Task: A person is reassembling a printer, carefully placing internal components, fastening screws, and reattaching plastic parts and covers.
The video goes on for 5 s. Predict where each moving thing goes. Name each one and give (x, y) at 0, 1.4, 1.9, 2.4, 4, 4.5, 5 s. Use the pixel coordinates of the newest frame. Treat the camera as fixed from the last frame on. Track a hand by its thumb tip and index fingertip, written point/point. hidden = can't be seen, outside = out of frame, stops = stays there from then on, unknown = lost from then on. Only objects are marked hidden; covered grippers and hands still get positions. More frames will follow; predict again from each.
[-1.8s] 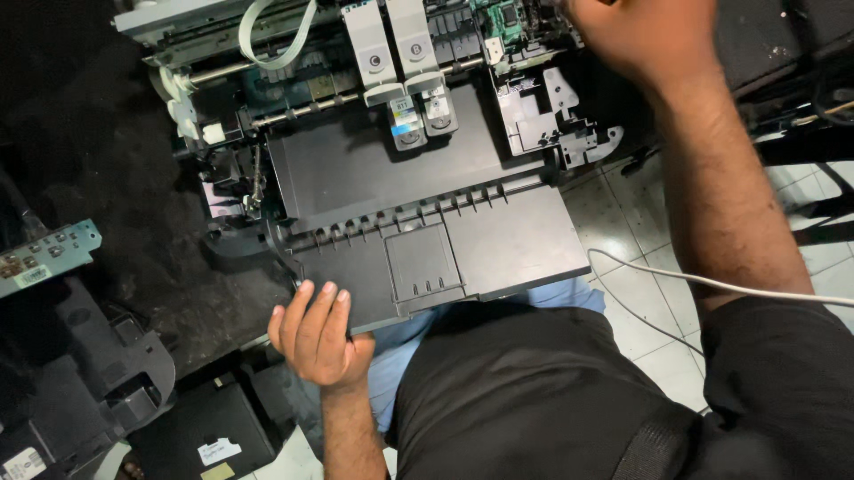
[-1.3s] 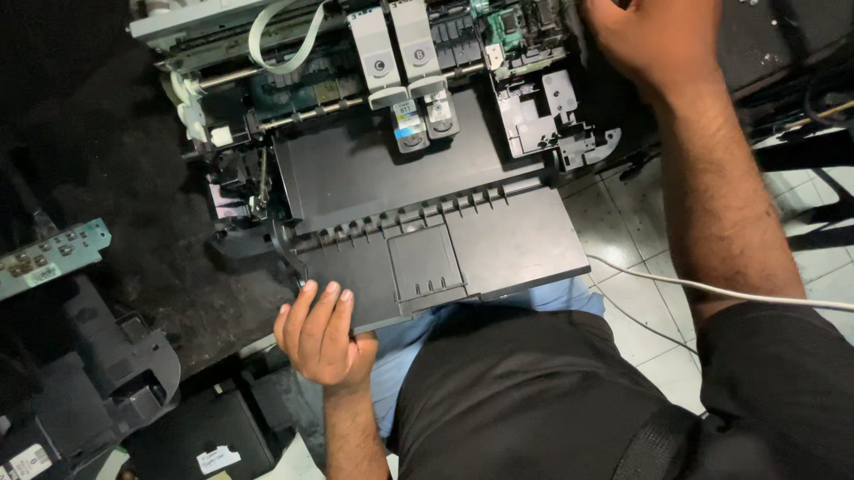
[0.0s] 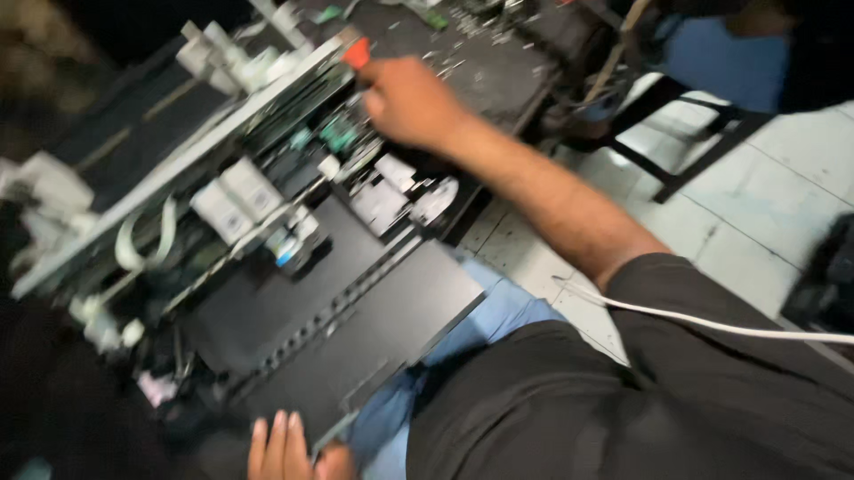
open inkjet printer chassis: (274, 247) (279, 265) (261, 290) (312, 220) hidden hidden (278, 249)
left hand: (321, 469)/(296, 422) (288, 448)/(298, 418) (305, 474)/(293, 420) (280, 457)/(287, 419) (303, 443)/(281, 421) (157, 438)/(99, 446) (171, 421)/(146, 419)

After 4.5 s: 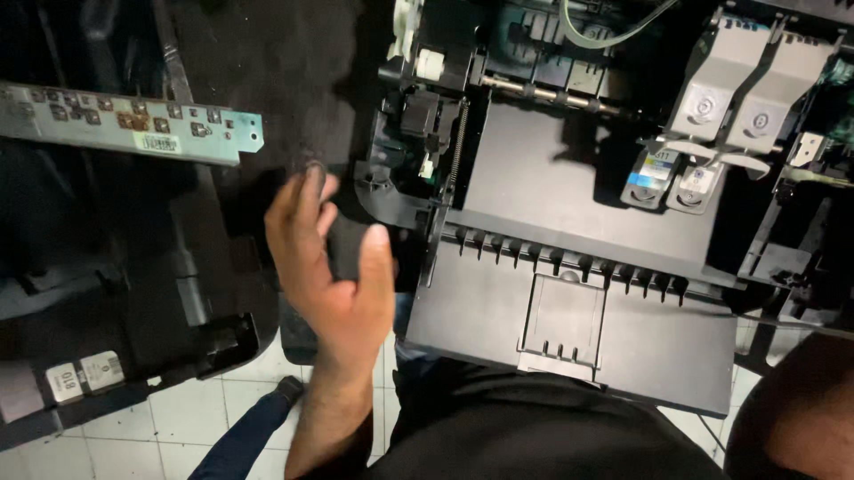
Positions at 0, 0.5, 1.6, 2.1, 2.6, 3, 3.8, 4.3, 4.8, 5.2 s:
open inkjet printer chassis: hidden (621, 157) (623, 152) (637, 135) (629, 144) (620, 158) (654, 153) (626, 162) stops
left hand: (371, 226)/(324, 179) (371, 202)/(354, 176) (346, 203)/(327, 187) unknown

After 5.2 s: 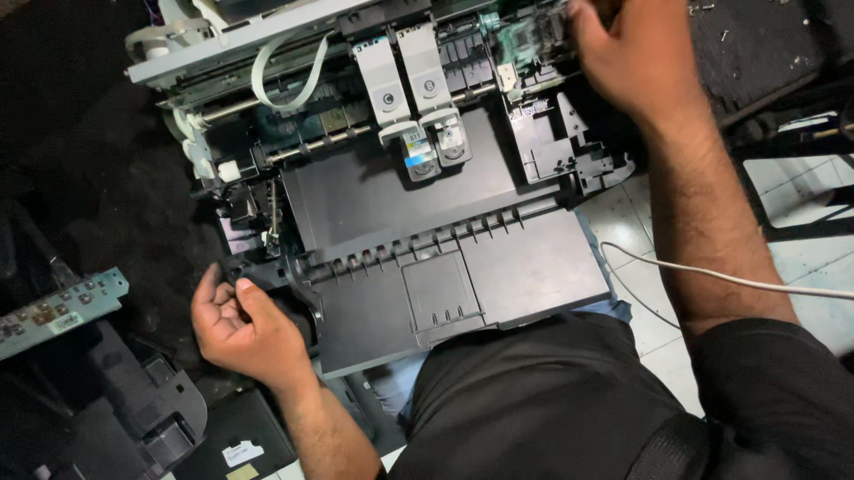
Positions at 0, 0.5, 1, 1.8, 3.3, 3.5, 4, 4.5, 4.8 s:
open inkjet printer chassis: (395, 149) (396, 149) (396, 148) (398, 149) (398, 152) (398, 150) (396, 151) (401, 150) (408, 137)
right hand: (593, 1)/(608, 36) (594, 0)/(603, 28) outside/(613, 18) (597, 34)/outside (593, 8)/(629, 60) (602, 14)/(627, 54) (600, 10)/(625, 43) outside/(676, 30) (582, 24)/(615, 16)

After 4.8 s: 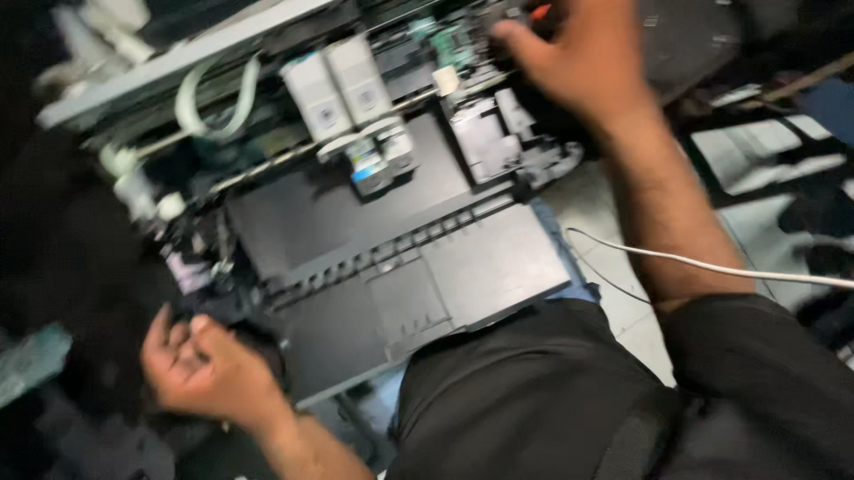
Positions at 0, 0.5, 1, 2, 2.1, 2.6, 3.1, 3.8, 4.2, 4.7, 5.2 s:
open inkjet printer chassis: (344, 160) (339, 164) (336, 163) (337, 174) (336, 176) (335, 174) (339, 176) (338, 169) stops
left hand: (194, 328)/(168, 314) (192, 334)/(157, 323) (188, 329)/(154, 320) (196, 335)/(165, 322) (196, 335)/(164, 322) (194, 335)/(163, 321) stops
right hand: (497, 27)/(526, 17) (506, 11)/outside (496, 19)/outside (509, 9)/(533, 35) (508, 10)/(522, 23) (519, 78)/(507, 26) (516, 12)/(549, 34) (515, 6)/outside (515, 2)/outside outside outside

